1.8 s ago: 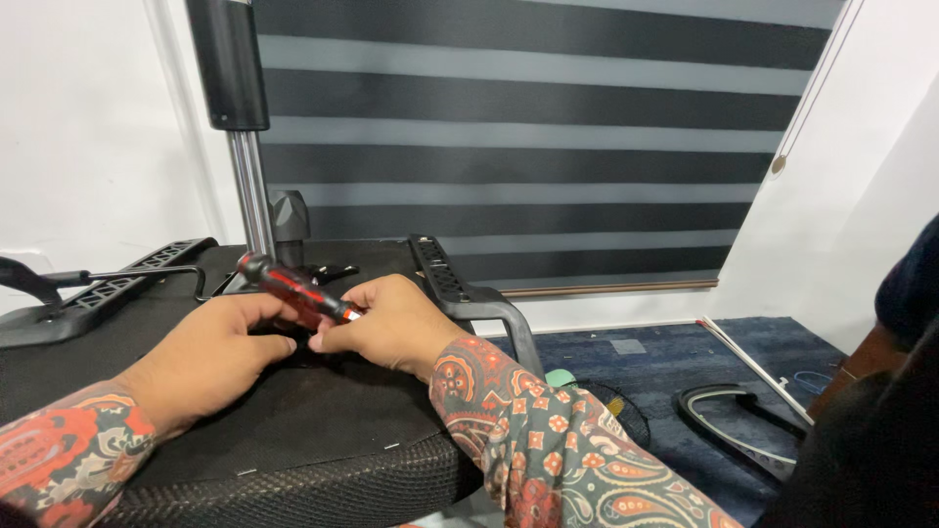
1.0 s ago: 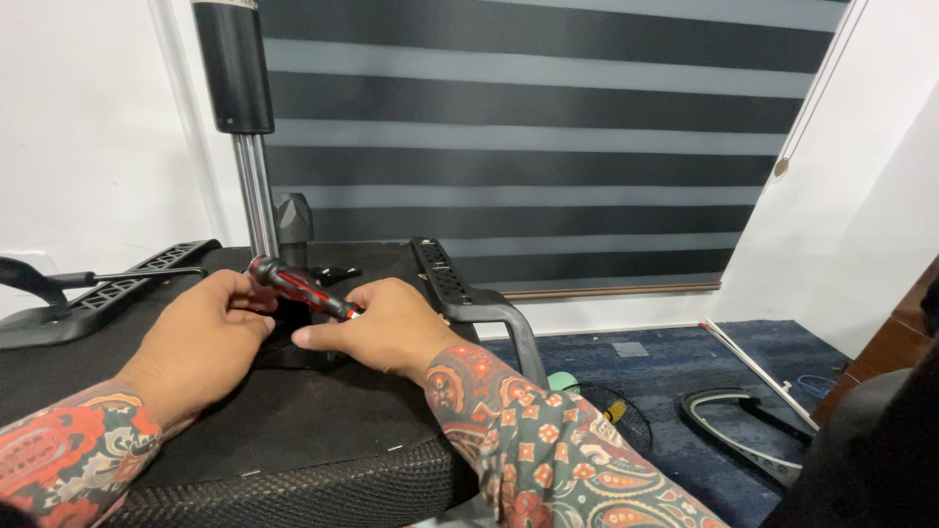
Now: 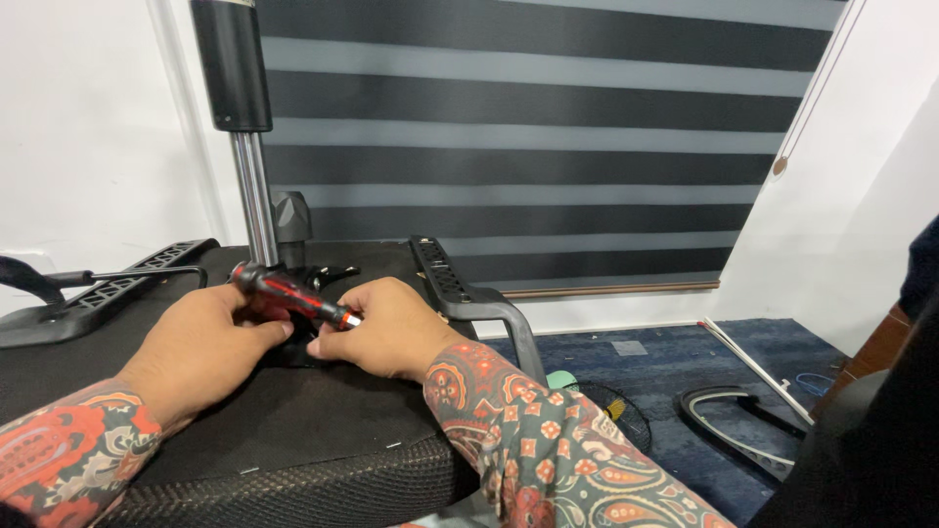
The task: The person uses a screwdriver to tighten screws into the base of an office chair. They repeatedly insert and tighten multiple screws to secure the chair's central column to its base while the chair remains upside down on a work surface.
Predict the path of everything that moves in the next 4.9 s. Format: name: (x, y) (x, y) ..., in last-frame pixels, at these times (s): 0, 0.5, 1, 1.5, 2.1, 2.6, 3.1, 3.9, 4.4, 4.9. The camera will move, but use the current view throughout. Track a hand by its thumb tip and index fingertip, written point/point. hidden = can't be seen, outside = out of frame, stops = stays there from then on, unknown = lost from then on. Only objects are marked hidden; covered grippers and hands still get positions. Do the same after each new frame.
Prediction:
red and black screwdriver: (323, 309) (325, 303) (323, 203) (332, 212) (328, 214) (323, 215) (304, 223) (310, 231) (324, 225) (299, 223)
left hand: (287, 328)/(278, 325) (294, 332)/(283, 336) (337, 357)/(342, 334) (335, 357)/(346, 326) (332, 357)/(344, 327) (332, 320)/(335, 314) (326, 323)/(332, 326) (321, 328)/(327, 329) (324, 327)/(323, 334) (325, 317)/(330, 312)
right hand: (299, 352)/(332, 344) (297, 342)/(334, 336) (333, 232)/(329, 217) (331, 236)/(326, 220) (326, 240)/(321, 220) (308, 259)/(328, 230) (294, 270)/(292, 265) (293, 289)/(310, 296) (303, 286)/(329, 296) (291, 280)/(312, 285)

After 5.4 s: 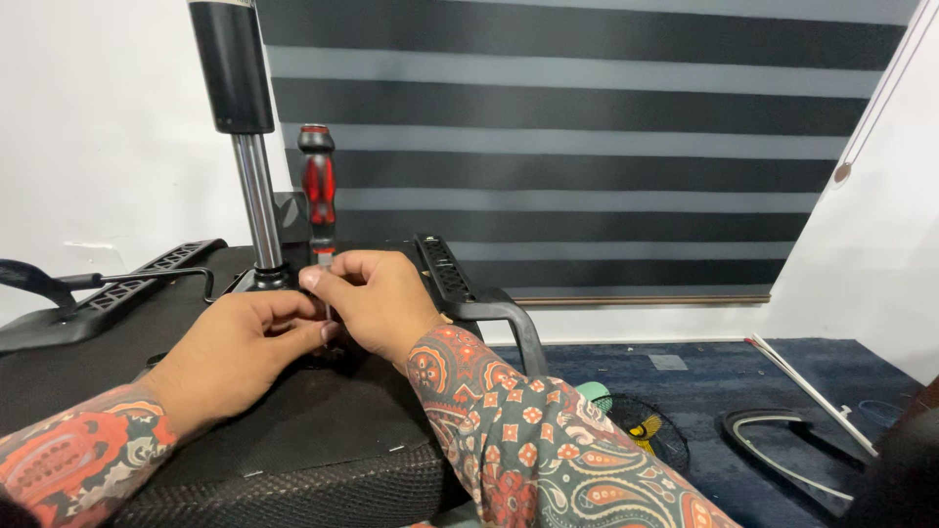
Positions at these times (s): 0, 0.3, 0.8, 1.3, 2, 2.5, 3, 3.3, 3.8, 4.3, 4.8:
red and black screwdriver: (321, 227) (347, 230) (348, 235) (314, 231) (313, 230) (312, 232) (323, 236) (309, 237) (332, 236) (314, 234) (315, 239)
left hand: (332, 328)/(335, 334) (333, 332)/(334, 332) (330, 335)/(334, 335) (335, 334)/(332, 337) (337, 336)/(326, 346) (334, 339)/(326, 346) (338, 341)/(330, 344) (338, 338)/(328, 345) (338, 326)/(328, 328) (327, 322)/(313, 321) (329, 326)/(324, 327)
right hand: (302, 275)/(315, 298) (309, 283)/(314, 289) (309, 269)/(312, 281) (303, 288)/(316, 298) (301, 275)/(300, 289) (298, 288)/(314, 298) (305, 284)/(335, 297) (303, 283)/(324, 292) (296, 259)/(328, 252) (284, 258)/(318, 252) (279, 267)/(296, 246)

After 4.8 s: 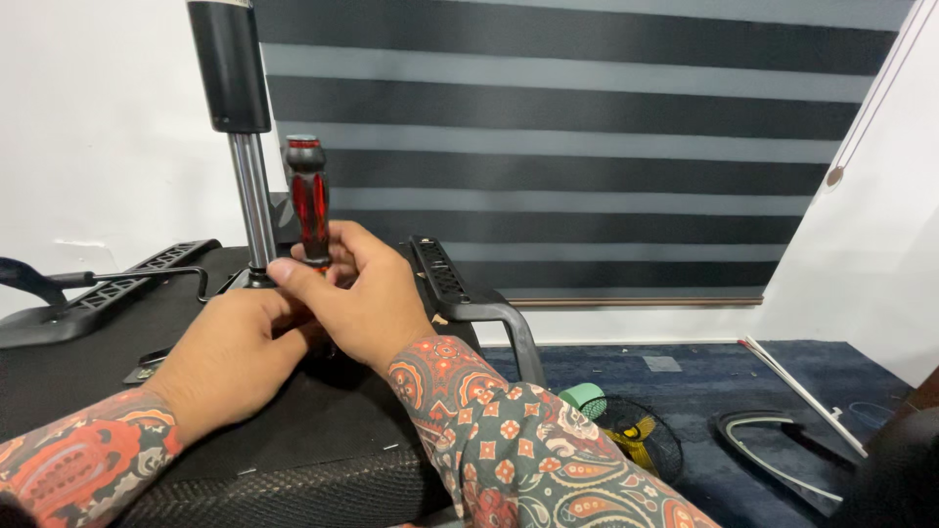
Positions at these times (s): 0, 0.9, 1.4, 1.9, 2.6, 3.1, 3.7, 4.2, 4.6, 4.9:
right hand: (278, 265)/(294, 245) (297, 261)/(310, 245) (288, 267)/(319, 268) (290, 261)/(301, 268) (299, 260)/(298, 256) (293, 259)/(292, 257) (313, 246)/(348, 147) (293, 247)/(318, 205) (294, 225)/(285, 121) (266, 231)/(298, 126)

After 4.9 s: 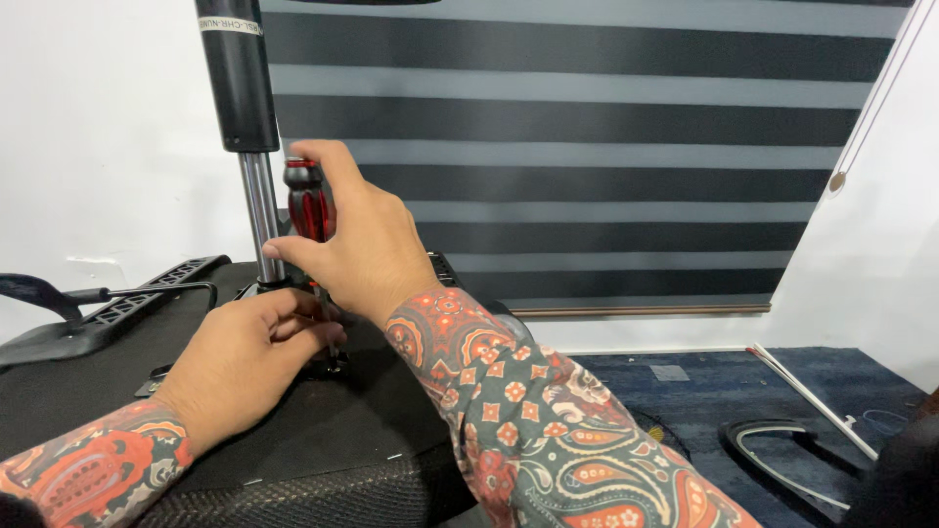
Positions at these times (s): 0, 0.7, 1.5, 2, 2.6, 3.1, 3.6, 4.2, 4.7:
red and black screwdriver: (312, 238) (318, 243) (313, 246) (322, 248) (331, 264) (323, 254) (406, 223) (472, 229) (372, 281)
left hand: (336, 332)/(326, 329) (331, 325)/(336, 325) (338, 338)/(340, 334) (330, 336)/(334, 341) (327, 341)/(335, 335) (324, 340)/(326, 322) (335, 372)/(342, 352) (320, 377)/(333, 358) (221, 307)/(227, 289)
right hand: (266, 246)/(295, 143) (304, 248)/(304, 140) (287, 257)/(308, 152) (314, 272)/(305, 279) (305, 294)/(357, 301) (305, 284)/(330, 258) (388, 230)/(395, 232) (457, 209)/(455, 232) (350, 285)/(360, 288)

